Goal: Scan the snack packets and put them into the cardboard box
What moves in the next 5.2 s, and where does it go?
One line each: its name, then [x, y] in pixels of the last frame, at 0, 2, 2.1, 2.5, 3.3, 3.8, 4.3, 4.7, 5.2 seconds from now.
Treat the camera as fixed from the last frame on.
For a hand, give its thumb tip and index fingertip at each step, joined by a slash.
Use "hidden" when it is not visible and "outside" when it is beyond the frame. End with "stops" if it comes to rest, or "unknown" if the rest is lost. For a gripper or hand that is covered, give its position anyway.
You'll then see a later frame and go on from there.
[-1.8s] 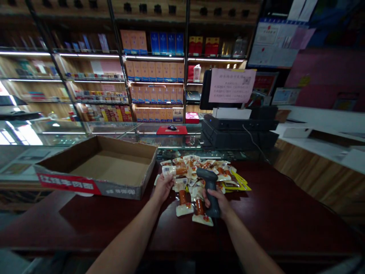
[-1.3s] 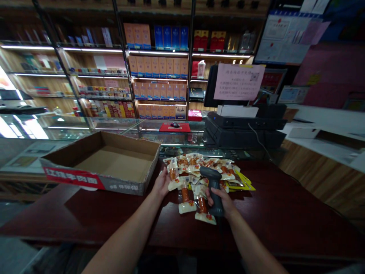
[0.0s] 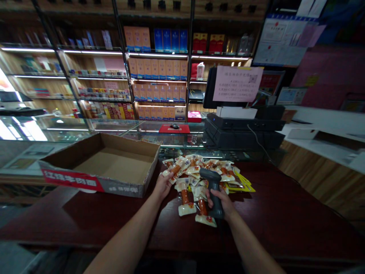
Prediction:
dark handheld barcode scanner: [213, 190] [165, 178] [157, 179] [172, 180] [215, 180] [214, 182] [210, 187] [210, 186] [194, 179]
white and orange snack packet: [176, 170] [138, 159] [131, 160] [134, 166] [141, 176] stops
white and orange snack packet: hidden hidden hidden hidden [190, 163] [181, 176] [173, 171] [174, 171] [166, 162]
left hand: [174, 173]/[173, 168] [133, 158]/[129, 156] [127, 161]/[121, 157] [142, 162]/[142, 155] [199, 168]/[192, 165] [176, 170]/[173, 168] [168, 168]/[167, 167] [168, 169]/[167, 168] [158, 162]/[159, 161]
right hand: [210, 190]/[210, 191] [157, 180]/[162, 177] [148, 181]/[153, 176] [163, 182]/[167, 178] [209, 180]/[210, 183] [209, 182]/[209, 185] [205, 187]/[206, 186] [205, 187]/[205, 187] [187, 179]/[189, 183]

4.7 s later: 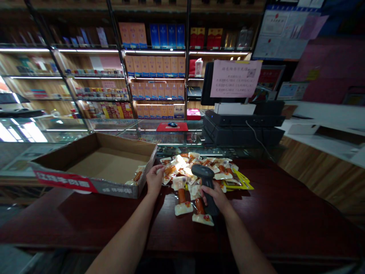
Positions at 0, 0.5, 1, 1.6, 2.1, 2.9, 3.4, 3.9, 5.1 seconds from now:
dark handheld barcode scanner: [206, 185] [188, 178] [149, 179] [215, 180] [216, 181] [214, 183] [213, 183] [178, 172] [209, 180]
white and orange snack packet: [171, 170] [161, 161] [127, 168] [134, 174] stops
white and orange snack packet: hidden hidden hidden [185, 164] [182, 163] [180, 163] [178, 162] [148, 150] [119, 177]
left hand: [163, 168]/[163, 167] [152, 161]/[153, 160] [117, 160]/[118, 157] [187, 171]/[188, 166] [176, 165]/[178, 170] [172, 163]/[174, 163] [171, 163]/[174, 163] [129, 153]/[132, 154] [180, 173]/[180, 173]
right hand: [201, 186]/[202, 185] [181, 178]/[184, 182] [138, 181]/[144, 177] [210, 177]/[210, 181] [211, 181]/[210, 182] [209, 183]/[209, 186] [208, 183]/[208, 187] [172, 171]/[174, 174] [203, 179]/[205, 183]

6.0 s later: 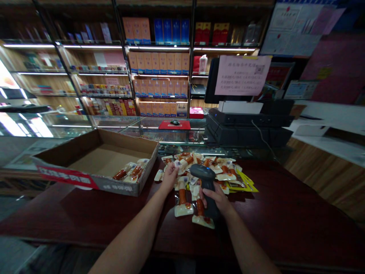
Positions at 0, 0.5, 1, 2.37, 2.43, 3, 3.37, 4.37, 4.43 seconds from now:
dark handheld barcode scanner: [207, 186] [206, 188] [174, 173] [211, 183] [210, 183] [208, 186] [208, 186] [163, 178] [162, 179]
white and orange snack packet: [184, 164] [164, 157] [141, 148] [135, 172] [135, 172] [135, 172] [135, 172] hidden hidden
white and orange snack packet: hidden hidden hidden [186, 162] [186, 160] [189, 163] [189, 163] [134, 162] [131, 160]
right hand: [203, 190]/[202, 192] [202, 189]/[201, 189] [166, 175]/[168, 171] [205, 183]/[205, 180] [204, 183]/[204, 180] [202, 187]/[204, 186] [202, 187]/[204, 187] [156, 183]/[158, 181] [155, 183]/[157, 180]

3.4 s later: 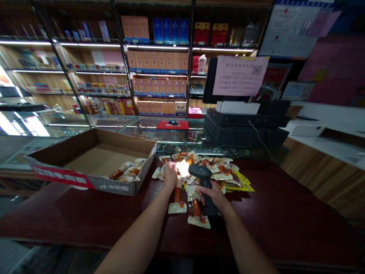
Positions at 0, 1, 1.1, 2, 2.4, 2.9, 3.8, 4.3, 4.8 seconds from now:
dark handheld barcode scanner: [204, 186] [159, 178] [158, 178] [174, 180] [213, 183] [214, 185] [206, 192] [204, 192] [175, 178]
white and orange snack packet: [186, 163] [131, 162] [128, 160] [135, 157] [135, 157] [135, 157] [135, 157] [135, 157] hidden
white and orange snack packet: hidden hidden hidden hidden [189, 172] [189, 160] [187, 165] [185, 164] [164, 163]
left hand: [177, 164]/[177, 166] [113, 161]/[113, 154] [117, 163]/[117, 156] unknown
right hand: [199, 187]/[200, 187] [152, 182]/[154, 181] [151, 182]/[153, 180] [168, 182]/[170, 182] [207, 182]/[207, 183] [208, 185]/[206, 184] [202, 192]/[201, 193] [199, 191]/[198, 190] [166, 183]/[170, 180]

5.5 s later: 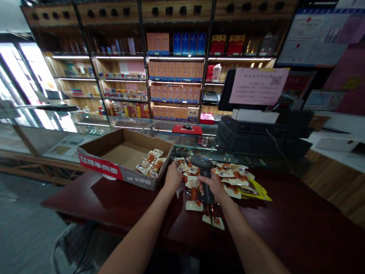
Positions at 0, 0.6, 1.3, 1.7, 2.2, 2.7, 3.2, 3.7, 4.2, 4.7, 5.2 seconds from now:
dark handheld barcode scanner: [205, 177] [216, 181] [210, 186] [209, 186] [186, 172] [191, 173] [220, 176] [214, 183] [213, 183] [209, 179] [189, 167]
white and orange snack packet: [179, 175] [183, 175] [187, 166] [186, 167] [150, 147] [140, 158] [140, 158] [140, 158] [140, 158] [140, 158] hidden
white and orange snack packet: hidden hidden hidden hidden hidden hidden [192, 170] [189, 166] [188, 165] [188, 165] [157, 153]
left hand: [181, 171]/[178, 163] [177, 167]/[174, 171] [183, 167]/[180, 170] [181, 167]/[181, 169] [146, 149]/[140, 146] [162, 157]/[161, 151] [195, 168]/[187, 171] [185, 162]/[184, 165] unknown
right hand: [197, 176]/[200, 177] [211, 181]/[211, 183] [206, 187]/[204, 187] [206, 186]/[203, 186] [180, 175]/[179, 173] [185, 174]/[187, 175] [217, 175]/[217, 174] [211, 182]/[211, 183] [208, 183]/[209, 186] [205, 180]/[206, 182] [183, 169]/[186, 171]

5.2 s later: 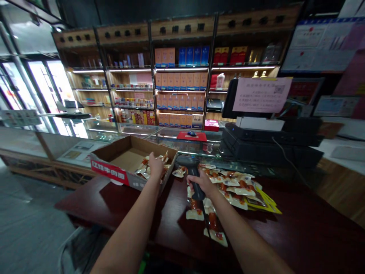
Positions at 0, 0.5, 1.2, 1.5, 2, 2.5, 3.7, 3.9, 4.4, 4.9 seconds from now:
dark handheld barcode scanner: [193, 174] [204, 179] [220, 190] [219, 190] [217, 192] [216, 192] [195, 176] [212, 182] [220, 189] [220, 190]
white and orange snack packet: [161, 160] [155, 166] [155, 166] [155, 166] [155, 166] [155, 166] hidden hidden hidden hidden
white and orange snack packet: [180, 172] [180, 172] [181, 169] [191, 165] [200, 169] [199, 170] [158, 160] stops
white and orange snack packet: [194, 203] [194, 203] [194, 203] [194, 203] [194, 203] [194, 203] [194, 203] [194, 203] [191, 182] [194, 179]
left hand: [159, 157]/[157, 152] [178, 164]/[179, 158] [184, 178]/[180, 176] [185, 170]/[185, 171] [196, 174]/[196, 170] [196, 175]/[196, 168] [173, 162]/[172, 157] [192, 184]/[186, 184] [196, 181]/[190, 178] [197, 182]/[194, 175]
right hand: [187, 176]/[190, 179] [199, 179]/[200, 182] [216, 189]/[216, 191] [215, 191]/[216, 191] [212, 192]/[213, 194] [212, 192]/[213, 194] [190, 178]/[192, 179] [206, 182]/[208, 185] [216, 188]/[217, 189] [215, 189]/[216, 189]

